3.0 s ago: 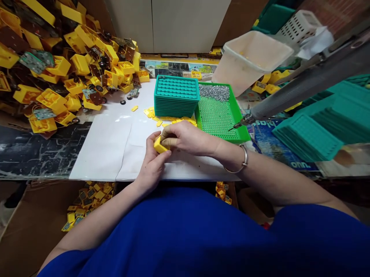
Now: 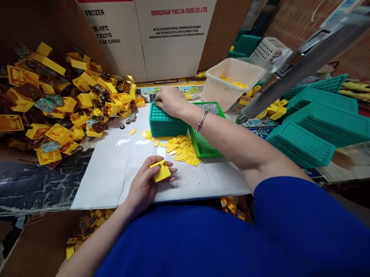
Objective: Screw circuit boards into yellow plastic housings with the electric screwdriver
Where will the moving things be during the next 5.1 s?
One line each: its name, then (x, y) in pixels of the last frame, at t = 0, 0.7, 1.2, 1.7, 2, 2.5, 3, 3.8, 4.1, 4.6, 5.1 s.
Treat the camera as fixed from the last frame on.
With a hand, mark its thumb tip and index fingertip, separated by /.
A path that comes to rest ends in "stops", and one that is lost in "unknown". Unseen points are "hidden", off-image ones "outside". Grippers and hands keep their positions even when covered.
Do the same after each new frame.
yellow plastic housing: (161, 171) (156, 165) (158, 173) (148, 172) (157, 173) (165, 170) (170, 172) (177, 174) (185, 172) stops
grey electric screwdriver: (301, 68) (301, 68) (301, 68) (301, 68) (301, 68) (301, 68) (301, 68) (301, 68) (288, 73) (270, 94) (268, 95)
small flat yellow cover: hidden hidden hidden (156, 143) (166, 165) (175, 165) (179, 170) hidden hidden hidden hidden
left hand: (161, 166)/(163, 161) (165, 172)/(158, 155) (158, 170)/(159, 162) (150, 169)/(150, 163) (158, 168)/(158, 163) (167, 167)/(168, 162) (174, 168)/(175, 164) (176, 170)/(181, 164) (189, 167)/(189, 164) (198, 167)/(193, 167) (195, 165)/(192, 164)
right hand: (156, 103)/(156, 104) (158, 163)/(160, 165) (154, 158)/(162, 157) (158, 145)/(152, 144) (166, 167)/(169, 163) (177, 168)/(178, 164) (181, 176)/(178, 179) (198, 159)/(199, 147) (276, 87)/(276, 74) (230, 115)/(219, 117) (228, 117)/(222, 118)

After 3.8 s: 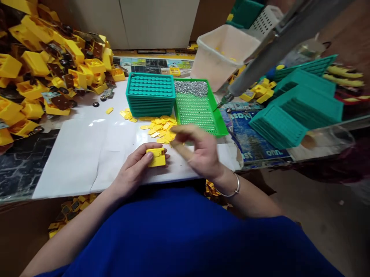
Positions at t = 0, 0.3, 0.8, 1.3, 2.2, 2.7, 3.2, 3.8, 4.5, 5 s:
yellow plastic housing: (156, 157) (164, 155) (168, 155) (167, 154) (166, 152) (167, 156) (166, 161) (155, 156) stops
grey electric screwdriver: (280, 45) (290, 29) (263, 58) (261, 59) (224, 86) (251, 85) hidden hidden hidden hidden
left hand: (154, 153)/(161, 146) (168, 150)/(169, 146) (179, 149)/(174, 150) (175, 147)/(173, 147) (170, 148)/(171, 144) (171, 153)/(173, 145) (176, 150)/(174, 152) (172, 155)/(168, 157) (170, 152)/(167, 155) (170, 152)/(172, 153)
right hand: (177, 140)/(179, 127) (271, 50)/(273, 35) (216, 87)/(205, 93) (213, 89)/(208, 94) (192, 110)/(181, 115) (251, 67)/(215, 105) unknown

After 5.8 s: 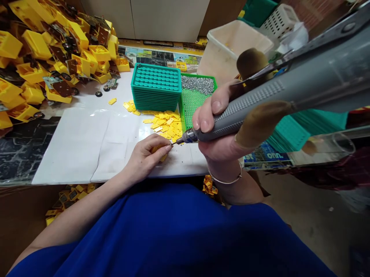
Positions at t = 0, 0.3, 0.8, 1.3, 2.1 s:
grey electric screwdriver: (289, 88) (290, 88) (289, 88) (262, 93) (242, 95)
left hand: (172, 148)/(173, 149) (172, 147)/(173, 150) (173, 148)/(171, 149) (172, 150)/(168, 140) (167, 149)/(167, 140)

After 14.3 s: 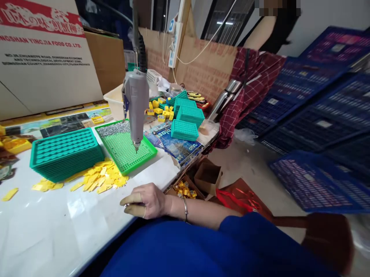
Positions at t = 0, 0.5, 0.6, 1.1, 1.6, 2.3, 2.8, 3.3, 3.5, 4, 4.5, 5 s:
right hand: (120, 213)/(120, 207) (119, 220)/(120, 211) (121, 221)/(120, 214) (95, 225)/(94, 221) (64, 156)/(75, 156) (62, 156)/(60, 150) outside outside outside outside outside outside

